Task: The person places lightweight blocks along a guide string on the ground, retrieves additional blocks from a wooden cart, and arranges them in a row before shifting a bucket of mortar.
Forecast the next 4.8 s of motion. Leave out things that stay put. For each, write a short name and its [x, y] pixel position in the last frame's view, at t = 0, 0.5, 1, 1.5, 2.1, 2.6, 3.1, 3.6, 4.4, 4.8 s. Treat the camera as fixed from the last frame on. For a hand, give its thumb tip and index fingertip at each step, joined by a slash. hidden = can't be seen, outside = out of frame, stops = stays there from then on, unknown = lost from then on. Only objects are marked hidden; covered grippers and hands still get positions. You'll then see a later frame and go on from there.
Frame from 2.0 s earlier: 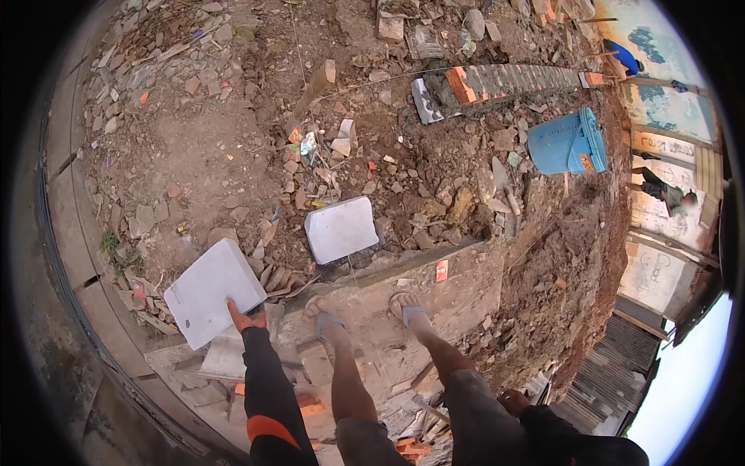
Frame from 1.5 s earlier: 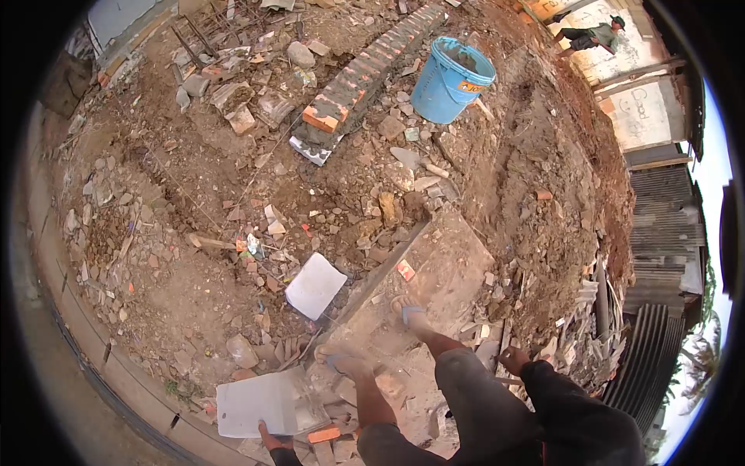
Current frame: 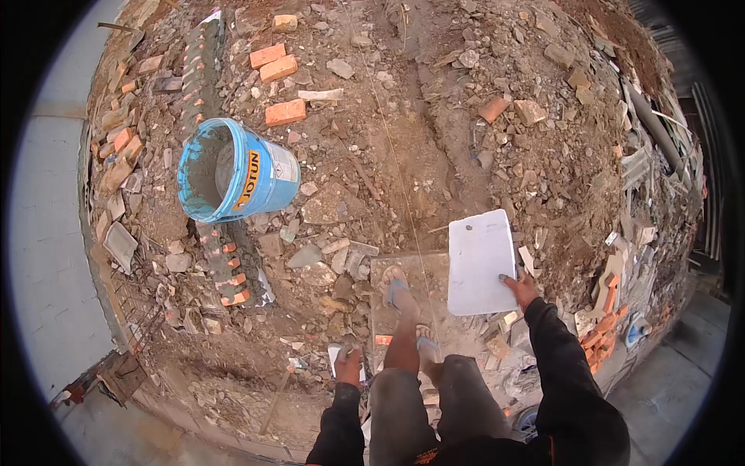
white lightweight block with a dark spot: [482, 263] [436, 185] [423, 188] [424, 185] [423, 179] stops
dusty orange-brown brick: hidden hidden hidden hidden hidden hidden [497, 348] [497, 348] [497, 348] [518, 334]
left hand: [356, 347]/[356, 347] [382, 311]/[378, 311] [403, 257]/[402, 259] [413, 214]/[408, 216] [408, 209]/[406, 212] [409, 211]/[407, 214] [394, 220]/[390, 223] [383, 253]/[378, 257] [467, 351]/[460, 350] [462, 349]/[453, 349]
right hand: [502, 276]/[505, 264] [454, 197]/[461, 187] [448, 206]/[458, 204] [448, 208]/[452, 208] [446, 204]/[450, 201] [447, 206]/[450, 201] [457, 237]/[459, 234] [492, 436]/[491, 441] [506, 346]/[501, 354] [530, 336]/[517, 329]

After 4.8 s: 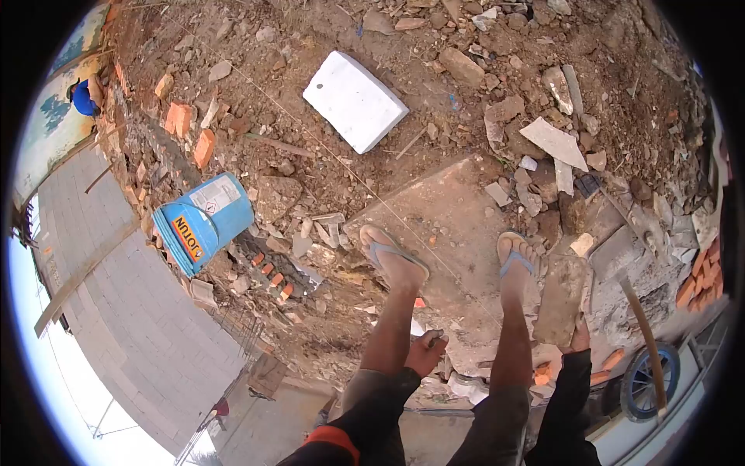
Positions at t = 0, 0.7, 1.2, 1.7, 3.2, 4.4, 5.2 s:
dusty orange-brown brick: [560, 303] [354, 139] [353, 140] [351, 142] [655, 226] hidden hidden
left hand: [447, 339]/[443, 335] [408, 307]/[423, 305] [404, 299]/[415, 294] [396, 296]/[411, 293] [348, 364]/[350, 360] [256, 194]/[250, 200] [269, 313]/[276, 319]
right hand: [578, 314]/[562, 290] [363, 137]/[346, 129] [361, 137]/[345, 132] [361, 138]/[344, 131] [670, 239]/[662, 225] [334, 131]/[347, 115] [323, 54]/[358, 25]

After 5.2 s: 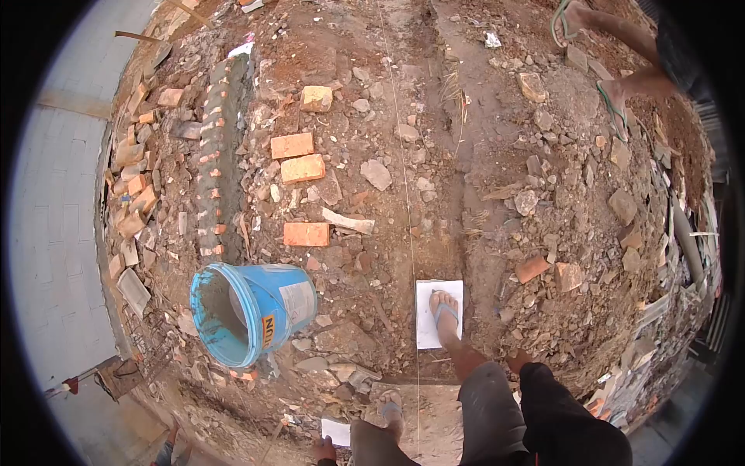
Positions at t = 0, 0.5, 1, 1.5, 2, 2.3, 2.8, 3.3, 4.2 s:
handful of grey stones: [406, 133] [406, 133] [406, 133] [411, 151] [423, 189] [426, 198] [469, 161] hidden hidden
left hand: [331, 438]/[330, 441] [416, 262]/[412, 262] [412, 230]/[420, 244] [405, 207]/[419, 214] [406, 205]/[418, 212] [408, 201]/[420, 199] [446, 155]/[456, 158] [520, 157]/[521, 167] [409, 200]/[418, 207]
right hand: [505, 358]/[518, 349] [496, 219]/[506, 212] [425, 141]/[430, 137] [402, 142]/[408, 136] [412, 175]/[417, 169] [416, 184]/[420, 193] [466, 144]/[461, 155] [610, 126]/[611, 126] [424, 159]/[429, 149]

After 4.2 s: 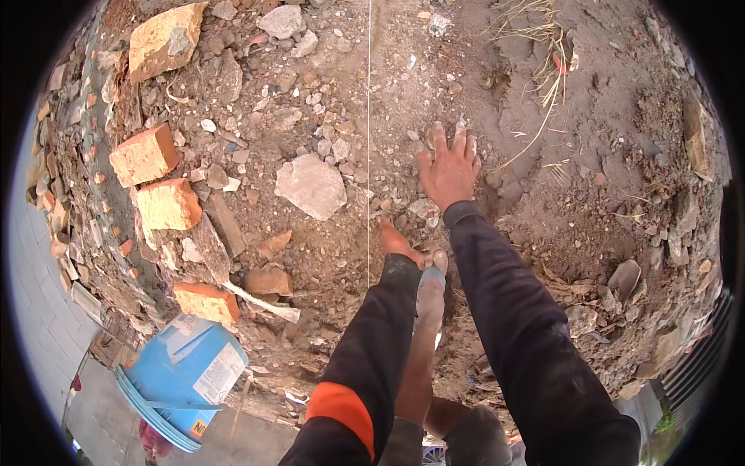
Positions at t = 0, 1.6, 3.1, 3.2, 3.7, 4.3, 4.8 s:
left hand: [382, 218]/[400, 222] [341, 452]/[343, 448] unknown
right hand: [427, 157]/[445, 132] outside outside outside outside outside outside

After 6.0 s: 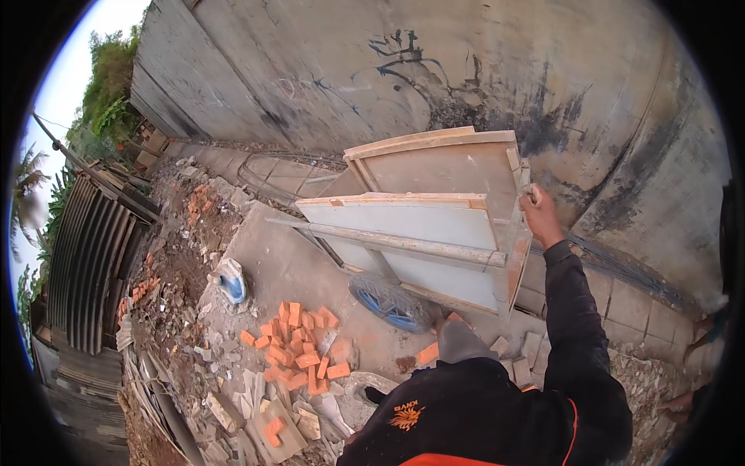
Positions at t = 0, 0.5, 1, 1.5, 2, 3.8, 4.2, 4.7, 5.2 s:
white lightweight block: hidden [416, 220] [416, 220] [428, 216] [436, 224] [306, 311] [327, 386] [334, 402] [344, 431]
white lightweight block with a broken edge: hidden [387, 215] [387, 215] [402, 209] [407, 220] outside outside [538, 455] outside
left hand: [355, 421]/[361, 424] [345, 193]/[341, 197] [367, 179]/[361, 178] [398, 192]/[388, 187] [406, 209]/[395, 198] outside outside [539, 462]/outside outside
right hand: [523, 197]/[523, 196] [430, 167]/[434, 163] [378, 202]/[379, 197] [400, 197]/[401, 195] [417, 200]/[434, 190] [277, 340]/[261, 312] [307, 418]/[282, 414] [328, 433]/[303, 431] [344, 462]/[322, 455]

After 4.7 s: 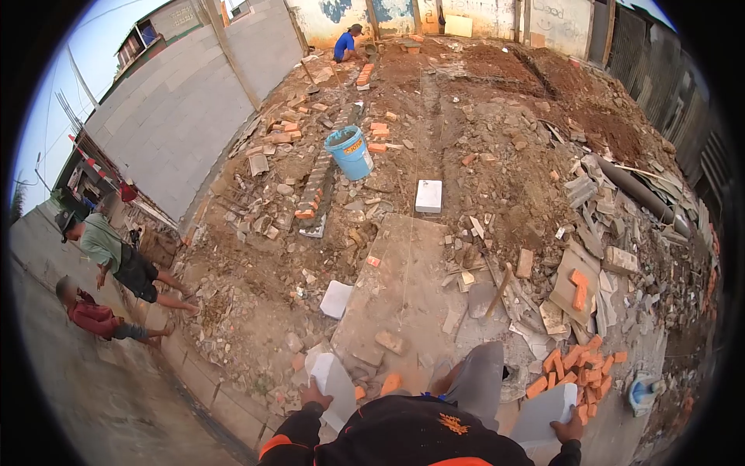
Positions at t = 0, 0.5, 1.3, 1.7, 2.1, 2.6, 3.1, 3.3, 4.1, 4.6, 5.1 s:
white lightweight block: [545, 416] [529, 362] [521, 186] [495, 163] [469, 137] [431, 140] [430, 154] [430, 156] [429, 159] stops
white lightweight block with a broken edge: [333, 389] [338, 349] [356, 215] [358, 188] [366, 165] [381, 145] [393, 155] [397, 158] [399, 163] [399, 165] [411, 133]
left hand: [332, 398]/[311, 377] [340, 360]/[318, 342] [358, 228]/[338, 217] [367, 197]/[347, 193] [369, 172]/[351, 169] [381, 145]/[368, 143] [396, 148]/[382, 148] [399, 150]/[386, 151] [402, 153]/[388, 155] [402, 155]/[387, 156] [407, 129]/[396, 132]
right hand: [552, 426]/[574, 408] [532, 371]/[551, 360] [527, 182]/[541, 171] [499, 151]/[510, 147] [471, 131]/[477, 125] [436, 135]/[437, 131] [431, 144]/[432, 145] [429, 145]/[431, 147] [426, 147]/[432, 146] [425, 152]/[429, 148] [421, 139]/[420, 140]

